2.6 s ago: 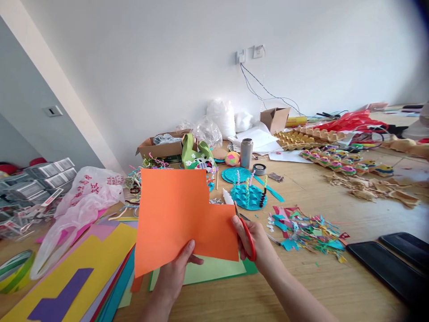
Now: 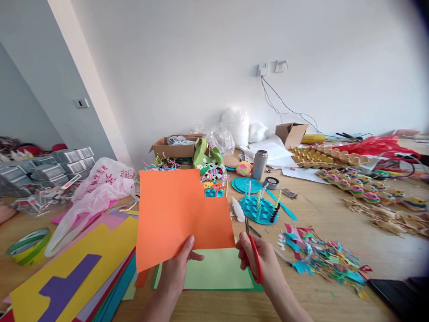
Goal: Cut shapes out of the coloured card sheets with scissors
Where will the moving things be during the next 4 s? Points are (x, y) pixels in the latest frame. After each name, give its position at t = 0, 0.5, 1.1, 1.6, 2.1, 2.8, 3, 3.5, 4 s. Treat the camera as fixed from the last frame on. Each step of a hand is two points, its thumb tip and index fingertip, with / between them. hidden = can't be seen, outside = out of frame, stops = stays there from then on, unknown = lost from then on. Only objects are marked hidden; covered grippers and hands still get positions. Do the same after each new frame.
orange card sheet: (178, 219) (169, 217) (173, 218) stops
red-handled scissors: (253, 250) (239, 261) stops
right hand: (238, 229)/(237, 251) (221, 245)/(226, 270) (223, 244)/(227, 270) (222, 245)/(227, 271) (223, 244)/(226, 270) (222, 245)/(228, 269) (221, 245)/(227, 269) (220, 245)/(231, 271) (220, 246)/(231, 271)

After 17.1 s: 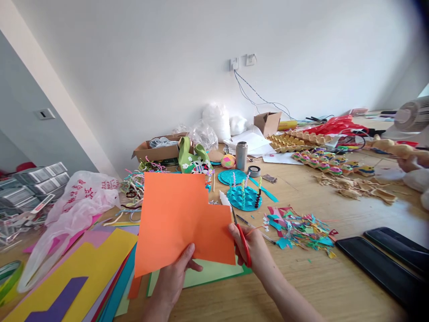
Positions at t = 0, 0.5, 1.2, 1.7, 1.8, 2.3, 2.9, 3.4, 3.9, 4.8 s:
orange card sheet: (179, 223) (169, 220) (165, 219) (167, 220) (167, 219) (167, 218) (172, 217) (168, 216) (158, 216) (156, 212)
red-handled scissors: (241, 238) (291, 274) (306, 276) (295, 302) (296, 302) (302, 302) (322, 298) (326, 300) (323, 304) outside
thin orange card strip: (234, 236) (263, 263) (268, 262) stops
left hand: (194, 243)/(186, 234) (189, 241)/(180, 227) (187, 240)/(177, 225) (188, 240)/(178, 224) (187, 240)/(177, 224) (187, 240)/(177, 224) (190, 239)/(180, 227) (187, 236)/(177, 225) (180, 232)/(172, 222) (174, 228)/(172, 222)
right hand: (224, 222)/(232, 242) (262, 267)/(299, 293) (279, 283)/(308, 295) (283, 290)/(280, 288) (282, 289)/(281, 289) (284, 288)/(281, 287) (303, 283)/(300, 275) (306, 284)/(303, 275) (304, 288)/(298, 276) outside

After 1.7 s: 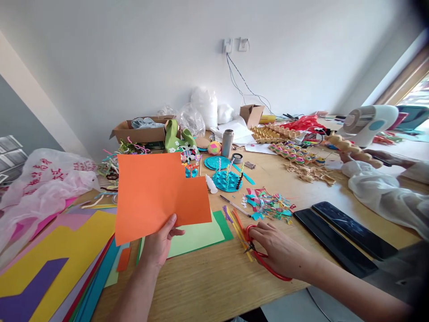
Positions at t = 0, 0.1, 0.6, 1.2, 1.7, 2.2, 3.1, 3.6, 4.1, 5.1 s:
orange card sheet: (158, 199) (157, 198) (157, 197) (162, 196) (157, 196) (147, 196) (145, 192) (144, 192) (143, 195) (158, 193)
red-handled scissors: (263, 256) (264, 256) (268, 255) (281, 251) (284, 251) (282, 254) (204, 318) (241, 305) (293, 249) (213, 203)
left hand: (179, 215)/(168, 203) (178, 215)/(167, 203) (178, 216)/(167, 202) (180, 215)/(170, 206) (177, 213)/(167, 204) (170, 209)/(161, 202) (164, 207)/(161, 202) (168, 208)/(160, 199) (166, 208)/(158, 199) (172, 210)/(171, 204)
right hand: (255, 249)/(252, 247) (254, 248)/(253, 248) (256, 246)/(254, 247) (269, 243)/(268, 237) (271, 242)/(270, 237) (270, 246)/(267, 238) (204, 320)/(202, 316) (243, 316)/outside (274, 248)/(287, 257) (197, 202)/(198, 200)

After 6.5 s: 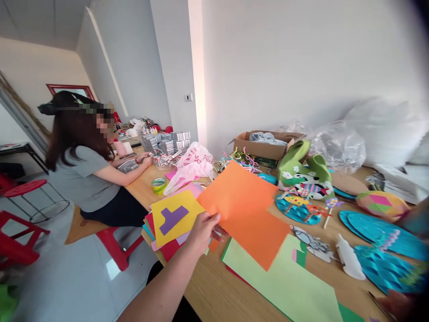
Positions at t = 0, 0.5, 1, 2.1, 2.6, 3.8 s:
orange card sheet: (245, 210) (185, 209) (188, 219) stops
red-handled scissors: hidden hidden outside (415, 316) (385, 307) (415, 313)
light green card sheet: (282, 279) (282, 279) (282, 279) (262, 255) (260, 247) (259, 245)
left hand: (224, 214)/(222, 220) (174, 214)/(172, 216) (164, 208)/(156, 212) outside (289, 284)/(294, 297) (280, 274)/(277, 277)

